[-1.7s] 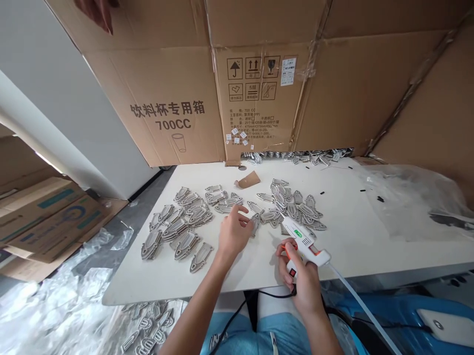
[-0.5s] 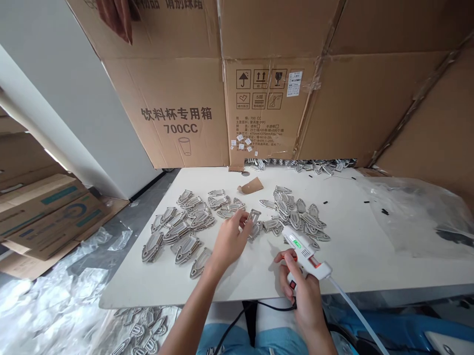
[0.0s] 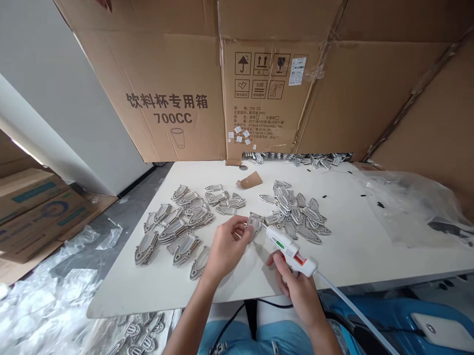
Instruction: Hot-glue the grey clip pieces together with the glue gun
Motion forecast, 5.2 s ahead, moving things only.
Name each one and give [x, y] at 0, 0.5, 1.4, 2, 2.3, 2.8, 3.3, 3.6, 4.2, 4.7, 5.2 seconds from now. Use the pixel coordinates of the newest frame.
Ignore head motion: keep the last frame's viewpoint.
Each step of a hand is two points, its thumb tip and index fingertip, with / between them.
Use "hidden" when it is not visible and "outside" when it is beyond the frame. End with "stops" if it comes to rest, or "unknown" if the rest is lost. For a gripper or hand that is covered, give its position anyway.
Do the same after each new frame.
white hot glue gun: [289, 250] [287, 255] [289, 253] [294, 251] [301, 253] [291, 257] [290, 258] [289, 258] [291, 258] [288, 253] [315, 252]
grey pointed clip piece: [253, 223] [254, 231] [254, 229] [252, 224] [243, 226] [243, 229] [251, 228] [253, 228] [254, 227] [250, 224] [255, 218]
left hand: [254, 227]/[253, 226] [257, 232]/[257, 234] [255, 232]/[255, 233] [252, 228]/[252, 227] [252, 229]/[245, 214] [251, 228]/[243, 223] [256, 230]/[251, 222] [258, 231]/[254, 225] [256, 230]/[254, 225] [250, 226]/[249, 221] [256, 220]/[255, 217]
right hand: [277, 254]/[272, 268] [273, 257]/[273, 270] [273, 255]/[275, 270] [278, 253]/[278, 261] [283, 256]/[280, 260] [276, 260]/[273, 274] [275, 260]/[272, 274] [275, 260]/[272, 273] [275, 258]/[276, 269] [275, 256]/[280, 262] [297, 250]/[297, 260]

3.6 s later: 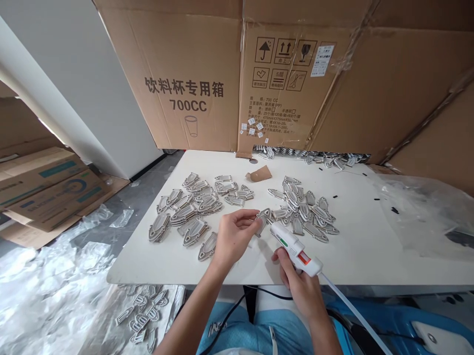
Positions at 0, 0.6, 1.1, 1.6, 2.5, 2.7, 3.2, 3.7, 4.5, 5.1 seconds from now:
white hot glue gun: [294, 249] [297, 249] [294, 245] [322, 246] [326, 247] [327, 246] [326, 248] [308, 247] [302, 252] [302, 249]
grey pointed clip piece: hidden hidden hidden hidden hidden hidden [277, 205] [266, 213] stops
left hand: [266, 220]/[262, 215] [264, 220]/[262, 215] [258, 215]/[258, 210] [264, 210]/[263, 207] [281, 215]/[276, 208] [282, 215]/[278, 210] [278, 210]/[274, 208] [271, 216]/[262, 216] [275, 222]/[267, 220] [263, 221]/[267, 218]
right hand: [281, 249]/[276, 262] [281, 247]/[280, 258] [281, 246]/[284, 253] [303, 242]/[302, 252] [305, 241]/[304, 248] [306, 241]/[304, 250] [304, 244]/[302, 250] [292, 247]/[286, 254] [286, 249]/[279, 261] [286, 248]/[286, 255]

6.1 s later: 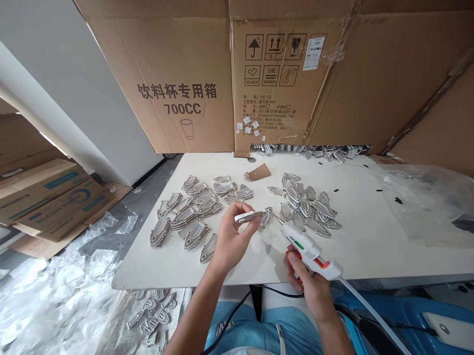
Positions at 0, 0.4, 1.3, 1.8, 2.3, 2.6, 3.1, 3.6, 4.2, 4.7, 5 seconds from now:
white hot glue gun: [308, 251] [304, 252] [302, 253] [301, 253] [300, 250] [297, 250] [332, 246] [347, 243] [352, 242] [356, 245] [351, 245]
grey pointed clip piece: [250, 216] [255, 217] [263, 219] [262, 219] [263, 219] [261, 219] [255, 213] [264, 203] [270, 199] stops
left hand: [260, 217]/[250, 216] [259, 217]/[251, 210] [269, 225]/[265, 215] [267, 225]/[263, 216] [264, 223]/[262, 214] [262, 222]/[262, 214] [259, 217]/[254, 213] [267, 206]/[264, 200] [264, 196]/[270, 195] [291, 216]/[286, 205] [295, 214]/[297, 212]
right hand: [290, 253]/[287, 252] [287, 255]/[284, 252] [284, 255]/[287, 273] [283, 249]/[285, 273] [282, 248]/[285, 266] [280, 247]/[284, 265] [309, 243]/[309, 252] [325, 238]/[322, 244] [330, 237]/[325, 243] [333, 239]/[330, 248] [329, 240]/[328, 250]

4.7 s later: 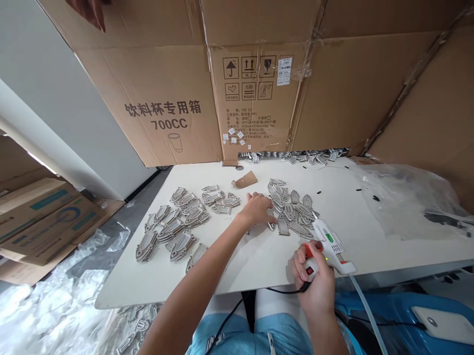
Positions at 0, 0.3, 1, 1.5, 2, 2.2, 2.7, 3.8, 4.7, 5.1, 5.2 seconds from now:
white hot glue gun: [330, 248] [326, 247] [293, 242] [280, 247] [276, 248] [274, 249] [277, 246] [287, 247] [276, 252] stops
grey pointed clip piece: hidden [275, 216] [249, 225] [238, 224] [242, 224] [242, 225] [243, 221] [228, 222] [240, 227] stops
left hand: [276, 223]/[272, 212] [279, 220]/[280, 218] [246, 229]/[248, 222] [237, 226]/[236, 224] [243, 226]/[239, 227] [242, 226]/[239, 226] [238, 228]/[240, 228] [238, 224]/[235, 218] [245, 227]/[240, 222] stops
right hand: [309, 243]/[309, 252] [306, 244]/[307, 254] [276, 241]/[277, 252] [265, 249]/[261, 251] [260, 251]/[260, 259] [259, 251]/[261, 259] [261, 247]/[262, 261] [272, 249]/[269, 261] [261, 254]/[261, 271] stops

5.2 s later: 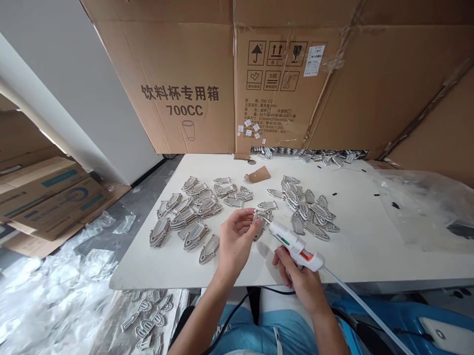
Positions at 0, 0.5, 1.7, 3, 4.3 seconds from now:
white hot glue gun: [295, 248] [295, 247] [318, 241] [357, 261] [308, 244]
grey pointed clip piece: [256, 219] [257, 219] [245, 225] [242, 230] hidden
grey pointed clip piece: hidden hidden hidden [295, 230] [251, 213]
left hand: [264, 219]/[257, 213] [264, 219]/[256, 214] [242, 223]/[245, 220] [306, 248]/[299, 243] [258, 215]/[253, 215]
right hand: [279, 247]/[277, 265] [278, 246]/[274, 263] [298, 238]/[296, 249] [328, 246]/[322, 260] [291, 243]/[278, 245]

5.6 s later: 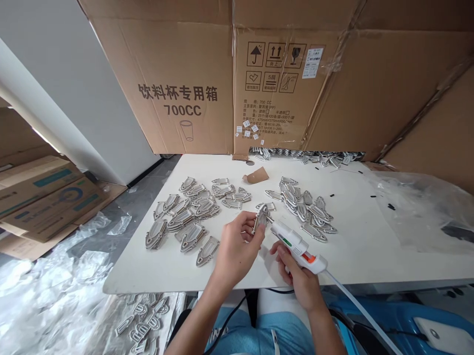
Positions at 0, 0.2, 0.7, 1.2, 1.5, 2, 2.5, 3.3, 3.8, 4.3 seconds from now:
white hot glue gun: [296, 248] [295, 244] [302, 250] [300, 255] [299, 256] [295, 255] [295, 254] [292, 252] [308, 250] [304, 251]
grey pointed clip piece: [261, 219] [257, 217] [250, 211] [243, 217] [247, 217] [252, 221] [253, 222] [247, 227] [235, 217] [244, 225]
left hand: [267, 224]/[264, 224] [258, 222]/[260, 222] [251, 217]/[251, 216] [250, 216]/[239, 203] [252, 217]/[248, 209] [260, 224]/[257, 215] [261, 226]/[260, 216] [255, 226]/[259, 222] [240, 215]/[241, 210] [246, 224]/[246, 223]
right hand: [280, 246]/[272, 255] [280, 244]/[272, 251] [286, 249]/[279, 259] [282, 256]/[276, 265] [281, 255]/[276, 264] [279, 254]/[275, 264] [279, 252]/[276, 266] [277, 251]/[277, 259] [289, 249]/[286, 256] [287, 248]/[285, 253]

